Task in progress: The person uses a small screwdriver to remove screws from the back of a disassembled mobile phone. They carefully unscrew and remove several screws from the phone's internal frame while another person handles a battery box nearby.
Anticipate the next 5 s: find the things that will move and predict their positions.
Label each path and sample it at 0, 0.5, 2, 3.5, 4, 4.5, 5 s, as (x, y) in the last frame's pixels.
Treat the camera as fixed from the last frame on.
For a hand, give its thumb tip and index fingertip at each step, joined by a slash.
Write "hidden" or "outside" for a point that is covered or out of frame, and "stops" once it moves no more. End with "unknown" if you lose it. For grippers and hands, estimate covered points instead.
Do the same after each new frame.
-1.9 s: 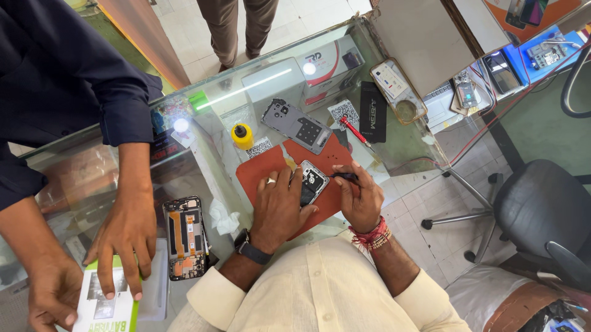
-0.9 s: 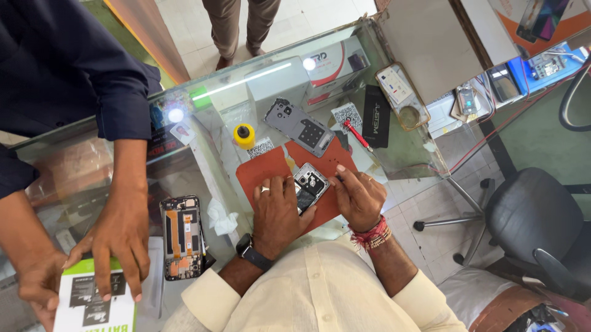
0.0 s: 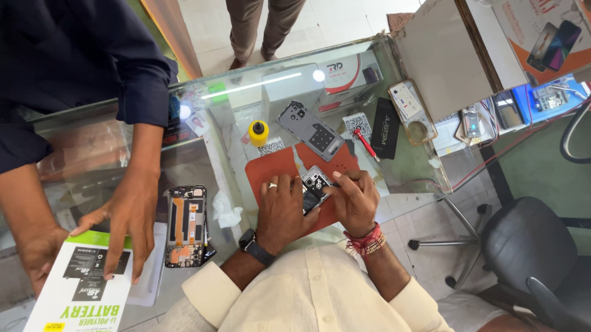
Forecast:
small black screwdriver tool: (340, 183) (343, 184) (344, 180) (367, 179) (383, 185) (378, 185) (375, 185)
left hand: (317, 210)/(298, 177) (316, 211)/(296, 177) (315, 212)/(309, 176) (323, 205)/(321, 191) (329, 188)/(326, 187) stops
right hand: (326, 185)/(336, 170) (336, 184)/(344, 169) (341, 187)/(348, 165) (362, 183)/(384, 162) (374, 190)/(399, 171) (371, 189)/(395, 170) (366, 190)/(390, 171)

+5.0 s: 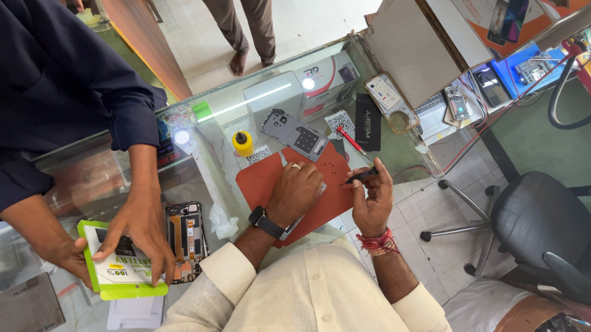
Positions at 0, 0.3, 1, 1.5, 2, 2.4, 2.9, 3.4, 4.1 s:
small black screwdriver tool: (363, 175) (362, 175) (363, 176) (364, 172) (364, 172) (365, 180) (339, 197) (341, 197) (331, 199)
left hand: (321, 184)/(316, 184) (322, 186)/(318, 185) (321, 183)/(320, 184) (321, 183)/(319, 181) (328, 167)/(328, 165) (314, 183)/(312, 177) (297, 228)/(282, 200) (291, 225)/(275, 195) (293, 225)/(277, 194)
right hand: (356, 181)/(375, 160) (356, 181)/(376, 159) (355, 183)/(374, 160) (358, 179)/(379, 156) (359, 181)/(378, 157) (359, 185)/(384, 161) (331, 199)/(347, 181) (333, 198)/(354, 183) (324, 199)/(338, 186)

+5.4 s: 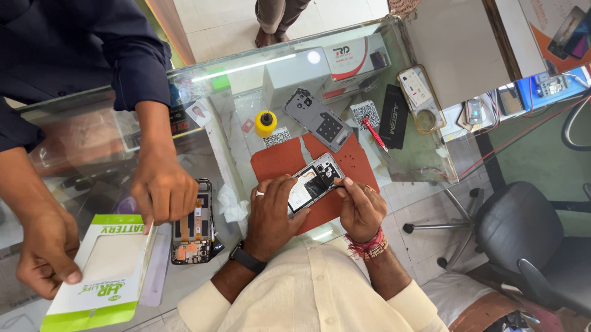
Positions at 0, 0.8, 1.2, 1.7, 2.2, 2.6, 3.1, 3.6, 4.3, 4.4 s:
right hand: (340, 186)/(347, 178) (337, 189)/(348, 180) (341, 189)/(348, 180) (338, 188)/(343, 180) (340, 190)/(350, 179) (341, 186)/(348, 173) (345, 187)/(346, 172) (349, 185)/(352, 169) (345, 187)/(354, 166) (339, 188)/(351, 169)

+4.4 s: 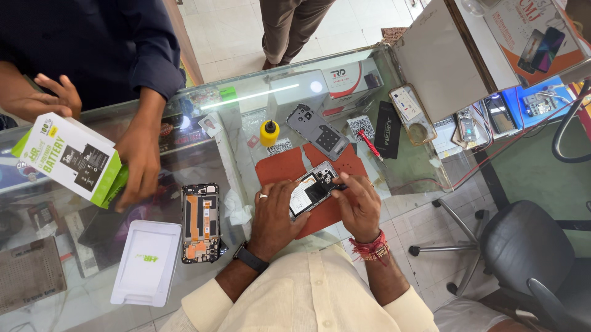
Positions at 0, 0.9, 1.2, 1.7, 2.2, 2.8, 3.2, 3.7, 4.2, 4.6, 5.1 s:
small black screwdriver tool: (339, 186) (340, 190) (339, 191) (354, 184) (326, 200) (324, 200) (327, 199) (326, 199) (352, 184) (358, 182) (367, 184)
right hand: (337, 190)/(346, 170) (336, 195)/(347, 171) (336, 195)/(350, 171) (351, 190)/(363, 171) (331, 202)/(330, 197) (330, 201)/(334, 195) (326, 199)/(334, 195) (333, 197)/(337, 194) (349, 186)/(358, 179) (355, 185)/(359, 181) (363, 183)/(365, 178)

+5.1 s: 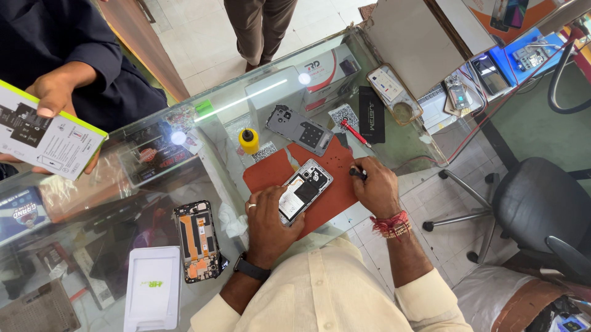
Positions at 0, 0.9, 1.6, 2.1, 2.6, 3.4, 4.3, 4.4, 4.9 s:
opened silver smartphone: (302, 191) (299, 196) (294, 193) (301, 190) (301, 204) (302, 198) stops
small black screwdriver tool: (357, 172) (349, 174) (340, 204) (348, 208) (367, 184) (335, 175) (326, 175) (323, 173) (320, 173)
left hand: (301, 215)/(284, 187) (299, 218)/(283, 189) (276, 186)/(277, 179) (286, 175)/(287, 167) (305, 187)/(309, 177) (308, 222)/(294, 178) (307, 219)/(294, 179) stops
right hand: (354, 171)/(355, 166) (339, 174)/(342, 170) (318, 210)/(323, 202) (326, 212)/(325, 206) (359, 189)/(361, 178) (329, 175)/(343, 157) (316, 173)/(324, 156) stops

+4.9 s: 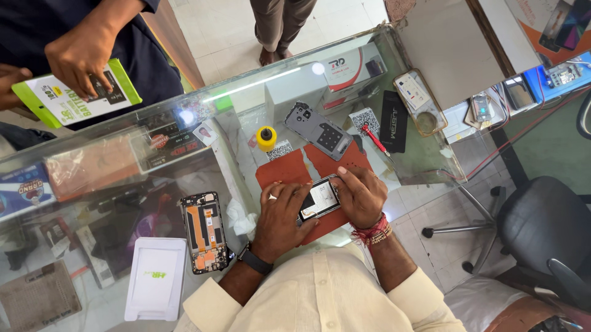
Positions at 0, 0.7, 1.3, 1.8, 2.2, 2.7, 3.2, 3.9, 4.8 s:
opened silver smartphone: (313, 203) (315, 201) (316, 203) (316, 200) (315, 200) (317, 202) (321, 206) (306, 214) (308, 218)
small black screwdriver tool: (338, 181) (339, 178) (341, 179) (339, 176) (337, 175) (340, 177) (380, 187) (327, 208) (319, 211)
left hand: (317, 222)/(309, 183) (316, 222)/(311, 185) (317, 224)/(313, 187) (317, 222)/(314, 187) (317, 221)/(314, 186) (322, 223)/(314, 183) (332, 200)/(322, 189) (277, 169)/(316, 168) (281, 175)/(318, 176)
right hand: (333, 178)/(341, 167) (337, 177)/(341, 167) (334, 184)/(343, 167) (336, 175)/(342, 165) (336, 175)/(340, 167) (339, 175)/(343, 162) (377, 188)/(396, 190) (322, 211)/(319, 195) (315, 215)/(313, 200)

